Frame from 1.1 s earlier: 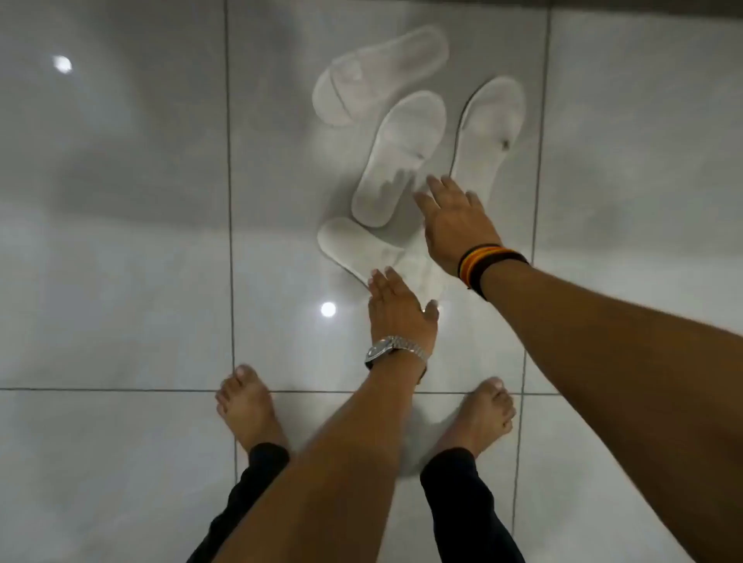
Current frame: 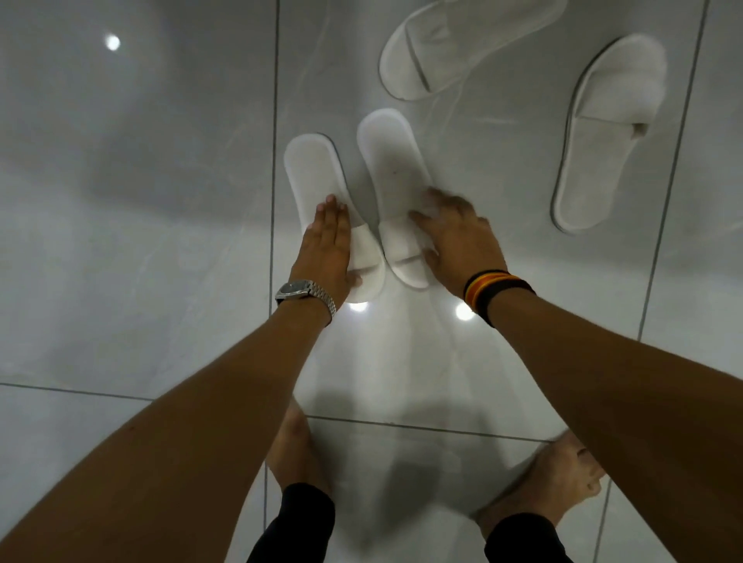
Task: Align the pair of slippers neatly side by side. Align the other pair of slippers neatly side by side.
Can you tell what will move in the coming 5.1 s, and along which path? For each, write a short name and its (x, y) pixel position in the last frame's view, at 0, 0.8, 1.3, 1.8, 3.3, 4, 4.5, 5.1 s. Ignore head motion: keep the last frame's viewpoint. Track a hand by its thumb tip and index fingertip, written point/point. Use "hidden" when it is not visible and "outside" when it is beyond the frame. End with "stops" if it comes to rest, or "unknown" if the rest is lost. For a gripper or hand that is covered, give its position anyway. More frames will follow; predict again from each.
white slipper: (331, 215) (300, 174) stops
white slipper: (399, 197) (383, 190) (478, 177) stops
white slipper: (467, 37) (467, 37) (540, 74) (572, 84) (522, 195) (542, 191) (530, 198) (601, 235)
white slipper: (608, 132) (608, 132) (617, 181) (598, 210) (604, 196) (622, 190) (621, 194) (578, 169)
left hand: (356, 280)/(338, 207) (371, 210)/(393, 128) (500, 161)/(518, 102) (533, 187)/(571, 132) (529, 253)/(549, 175) (543, 189)/(582, 156) (525, 190)/(624, 152) (597, 245)/(549, 204)
right hand: (432, 254)/(417, 217) (508, 207)/(517, 155) (594, 217)/(612, 192) (618, 176)/(606, 138) (590, 210)/(619, 172) (570, 279)/(590, 229) (583, 286)/(582, 251) (585, 276)/(600, 259)

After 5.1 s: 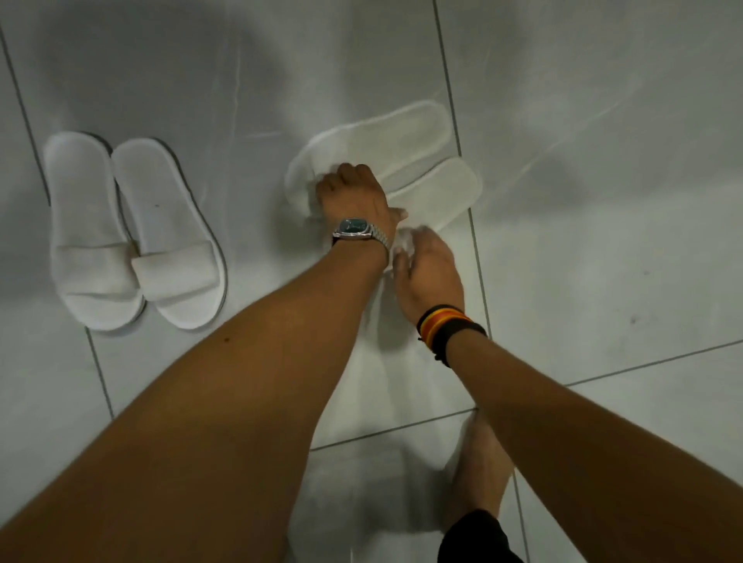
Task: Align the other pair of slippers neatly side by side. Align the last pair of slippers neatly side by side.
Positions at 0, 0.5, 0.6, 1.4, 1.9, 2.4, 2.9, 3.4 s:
white slipper: (91, 230) (91, 230) (91, 230) (91, 230) outside outside outside hidden
white slipper: (169, 232) (169, 232) (169, 232) (169, 232) (84, 235) outside outside hidden
white slipper: (420, 207) (436, 171) (441, 155) (453, 115) (453, 115) (453, 115) (453, 115) (540, 106)
white slipper: (369, 151) (369, 151) (376, 145) (385, 123) (385, 123) (385, 123) (385, 123) (481, 113)
left hand: (407, 217)/(354, 190) (353, 220)/(357, 146) (370, 215)/(363, 140) (209, 236)/(195, 160) (45, 327)/(16, 262) outside (273, 207)/(287, 146) (466, 196)/(478, 143)
right hand: (402, 249)/(417, 229) (414, 237)/(429, 187) (422, 228)/(435, 176) (310, 277)/(291, 220) (140, 326)/(107, 276) (52, 331)/(23, 277) (419, 199)/(434, 150) (553, 184)/(562, 150)

